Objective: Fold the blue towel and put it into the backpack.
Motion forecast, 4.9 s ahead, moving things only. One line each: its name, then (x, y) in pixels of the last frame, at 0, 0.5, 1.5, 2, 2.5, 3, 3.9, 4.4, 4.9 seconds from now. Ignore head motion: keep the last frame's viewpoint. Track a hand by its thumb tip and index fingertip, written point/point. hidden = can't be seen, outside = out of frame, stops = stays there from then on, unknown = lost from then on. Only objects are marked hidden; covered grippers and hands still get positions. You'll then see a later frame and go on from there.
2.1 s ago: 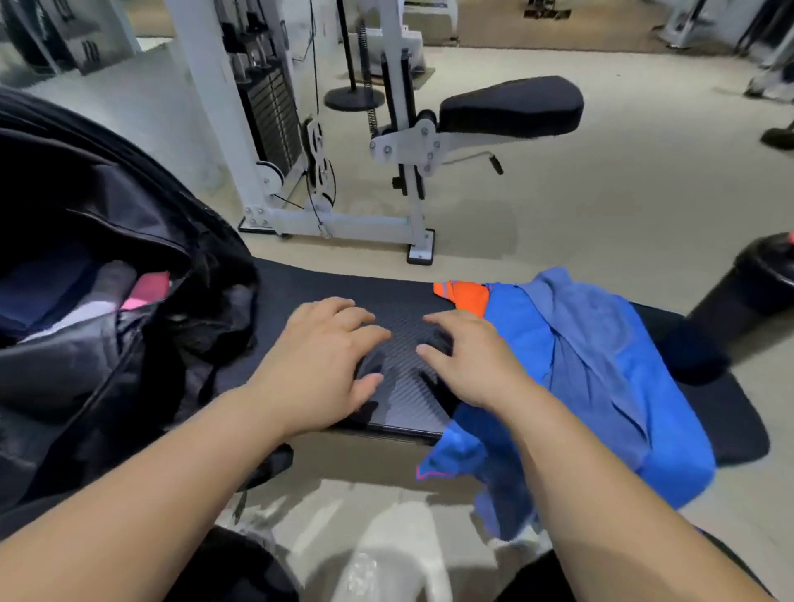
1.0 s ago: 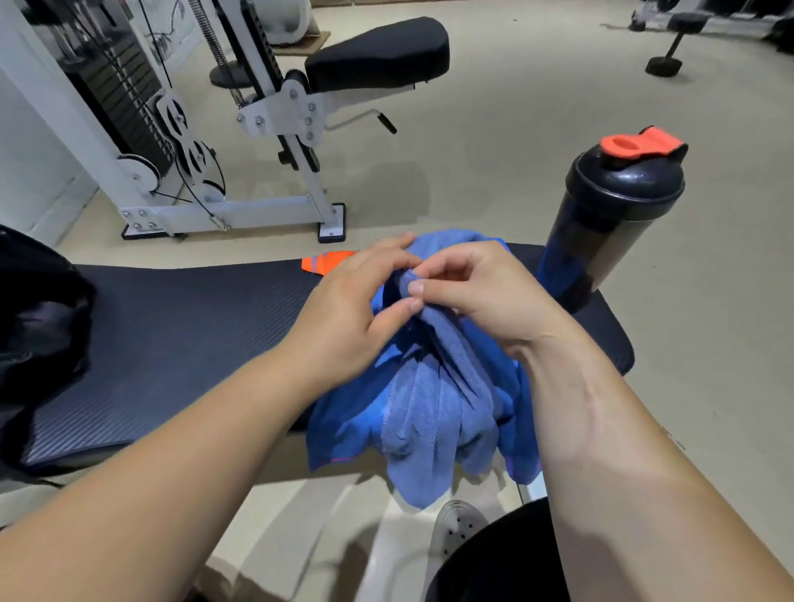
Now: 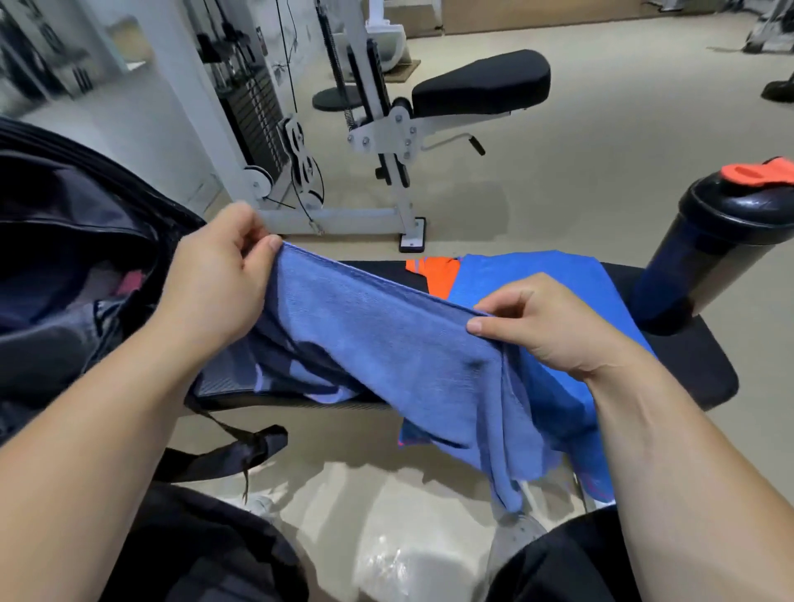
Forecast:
blue microfiber towel: (397, 354) (388, 396) (433, 381) (445, 335) (436, 338) (395, 321) (410, 286) (397, 268) (375, 333)
left hand: (275, 238)/(263, 248) (309, 295)/(291, 284) (369, 344)/(360, 338) (412, 238)/(404, 243) (410, 251)/(403, 227) (306, 250)/(315, 200) (284, 332)/(250, 361) (254, 322)/(249, 329) (291, 350)/(304, 333)
right hand: (470, 329)/(472, 336) (471, 334)/(489, 350) (554, 292)/(567, 296) (548, 234)/(553, 238) (427, 285)/(442, 254) (415, 309)/(437, 269) (267, 313)/(256, 309) (275, 261)/(286, 268) (350, 250)/(370, 249)

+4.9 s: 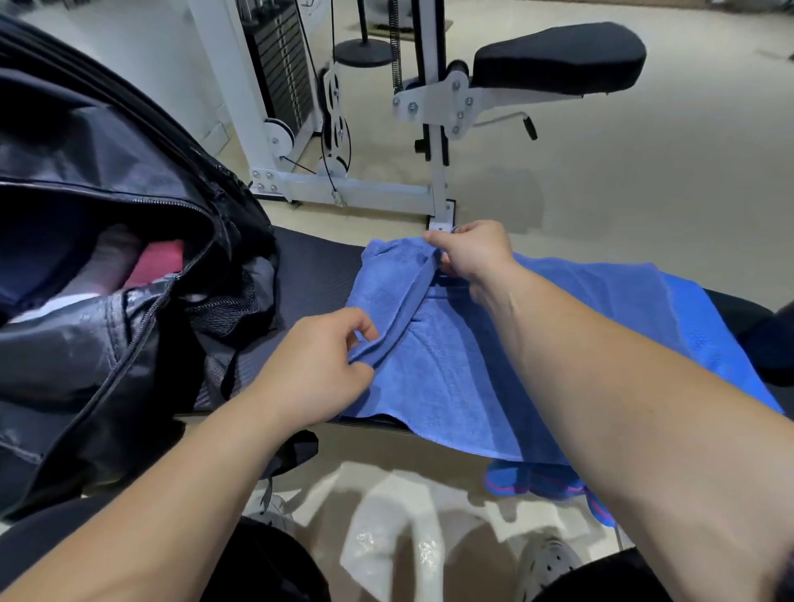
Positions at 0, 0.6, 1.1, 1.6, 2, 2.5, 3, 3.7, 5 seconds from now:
blue microfiber towel: (471, 360) (381, 357) (498, 336) (524, 342) (547, 331) (538, 383) (562, 316) (444, 295) (442, 342)
left hand: (357, 366)/(377, 347) (221, 310)/(228, 291) (467, 405)/(484, 399) (539, 425)/(559, 417) (628, 427)/(625, 404) (431, 374)/(408, 364) (434, 400)/(433, 385) (296, 377)/(314, 376) (483, 442)/(483, 435)
right hand: (422, 243)/(446, 245) (327, 201)/(340, 153) (477, 242)/(471, 201) (548, 286)/(530, 261) (602, 277)/(587, 254) (467, 322)/(466, 282) (398, 293)/(417, 285) (308, 280)/(334, 250) (476, 302)/(481, 276)

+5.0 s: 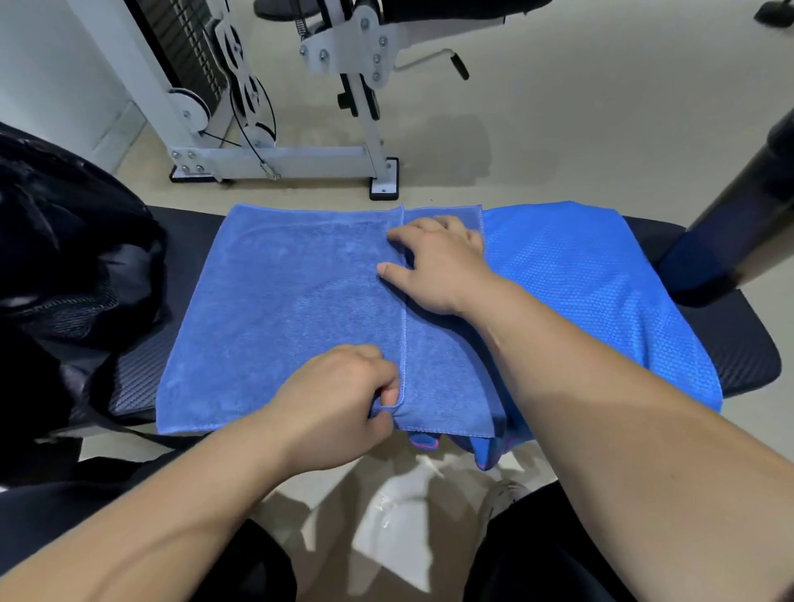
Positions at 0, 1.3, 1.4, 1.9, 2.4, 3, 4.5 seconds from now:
blue microfiber towel: (341, 310) (366, 304) (369, 310) (389, 332) (379, 319) (374, 326) (355, 305)
left hand: (386, 411)/(386, 404) (476, 398)/(480, 398) (488, 405)/(493, 405) (393, 295)/(370, 265) (359, 310)/(328, 254) (308, 216)/(299, 201) (221, 256)/(232, 236)
right hand: (379, 262)/(388, 233) (468, 237)/(470, 209) (477, 245)/(476, 224) (395, 281)/(414, 229) (417, 254)/(444, 212) (474, 200)/(466, 193) (496, 235)/(500, 232)

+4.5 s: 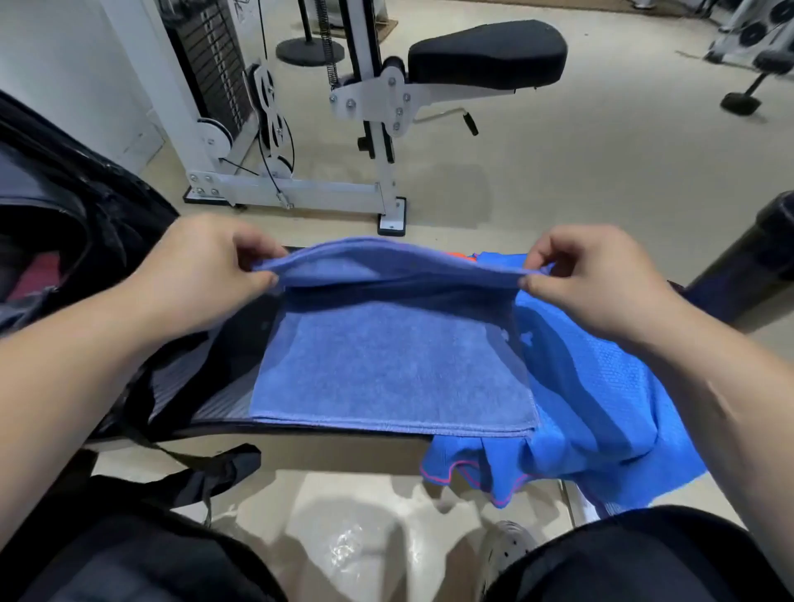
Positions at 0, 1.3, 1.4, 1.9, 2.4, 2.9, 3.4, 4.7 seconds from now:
blue microfiber towel: (395, 335) (378, 372) (373, 365) (376, 364) (380, 361) (387, 361) (481, 387) (482, 361)
left hand: (272, 281)/(285, 264) (299, 344)/(285, 329) (307, 356)/(295, 316) (318, 359)/(313, 308) (293, 361)/(311, 313) (312, 354)/(320, 272) (500, 355)/(510, 298) (525, 396)/(473, 307)
right hand: (526, 281)/(532, 279) (437, 347)/(460, 333) (399, 364)/(414, 316) (384, 355)/(404, 296) (362, 369)/(385, 306) (395, 342)/(407, 287) (516, 346)/(495, 330) (489, 356)/(500, 303)

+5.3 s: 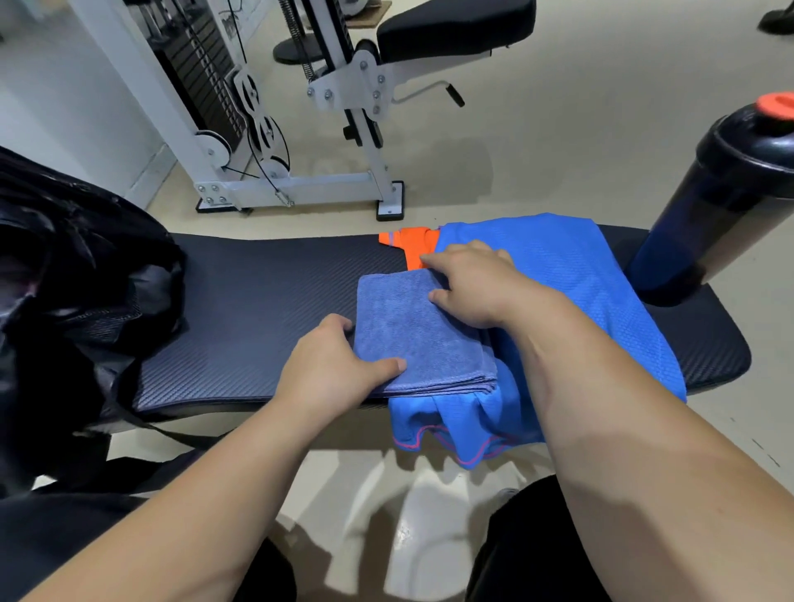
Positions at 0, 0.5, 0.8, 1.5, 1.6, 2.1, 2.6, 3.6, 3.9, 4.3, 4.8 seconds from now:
blue microfiber towel: (419, 333) (388, 329) (318, 320) (329, 343) (329, 345) (322, 289) (329, 318) (317, 324) (351, 316) (338, 330) (267, 342)
left hand: (403, 361)/(359, 334) (349, 350)/(338, 337) (293, 282)/(281, 259) (305, 338)/(320, 281) (307, 343)/(306, 307) (288, 289)/(286, 272) (304, 346)/(300, 297) (293, 300)/(296, 264) (354, 320)/(359, 274) (339, 338)/(345, 271) (260, 365)/(283, 298)
right hand: (431, 287)/(429, 267) (417, 303)/(434, 293) (367, 339)/(375, 285) (354, 353)/(338, 259) (355, 355)/(337, 267) (336, 290)/(338, 252) (370, 334)/(349, 288) (334, 305)/(344, 269) (361, 303)/(372, 266) (356, 316)/(349, 267) (297, 317)/(298, 262)

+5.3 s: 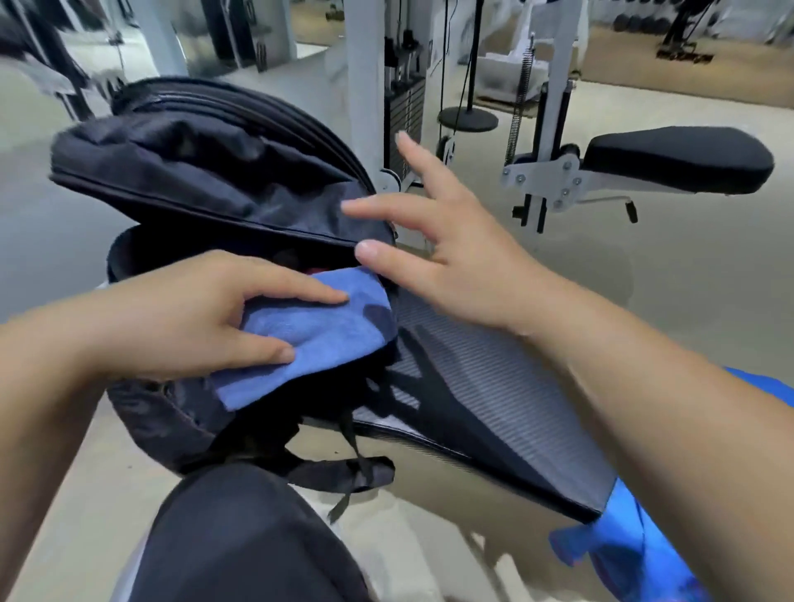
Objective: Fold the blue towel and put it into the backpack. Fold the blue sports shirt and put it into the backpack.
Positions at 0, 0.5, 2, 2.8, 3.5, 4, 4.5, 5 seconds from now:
blue microfiber towel: (310, 333) (281, 367) (288, 264) (347, 309) (347, 309) (347, 309) hidden hidden
blue sports shirt: (645, 552) (645, 552) (645, 552) (645, 552) outside outside outside (754, 548)
black backpack: (236, 242) (251, 250) (255, 260) (440, 350) stops
left hand: (301, 357)/(347, 288) (273, 389)/(312, 325) (277, 281)/(299, 245) (672, 468)/(633, 437) (629, 435)/(626, 440) (546, 524)/(520, 491) (586, 395)/(586, 400) (519, 462)/(513, 457)
right hand: (362, 252)/(348, 214) (333, 176)/(350, 132) (373, 220)/(355, 160) (725, 472)/(717, 440) (747, 495)/(759, 459) (686, 485)/(719, 438) (739, 445)/(747, 437) (688, 505)/(697, 518)

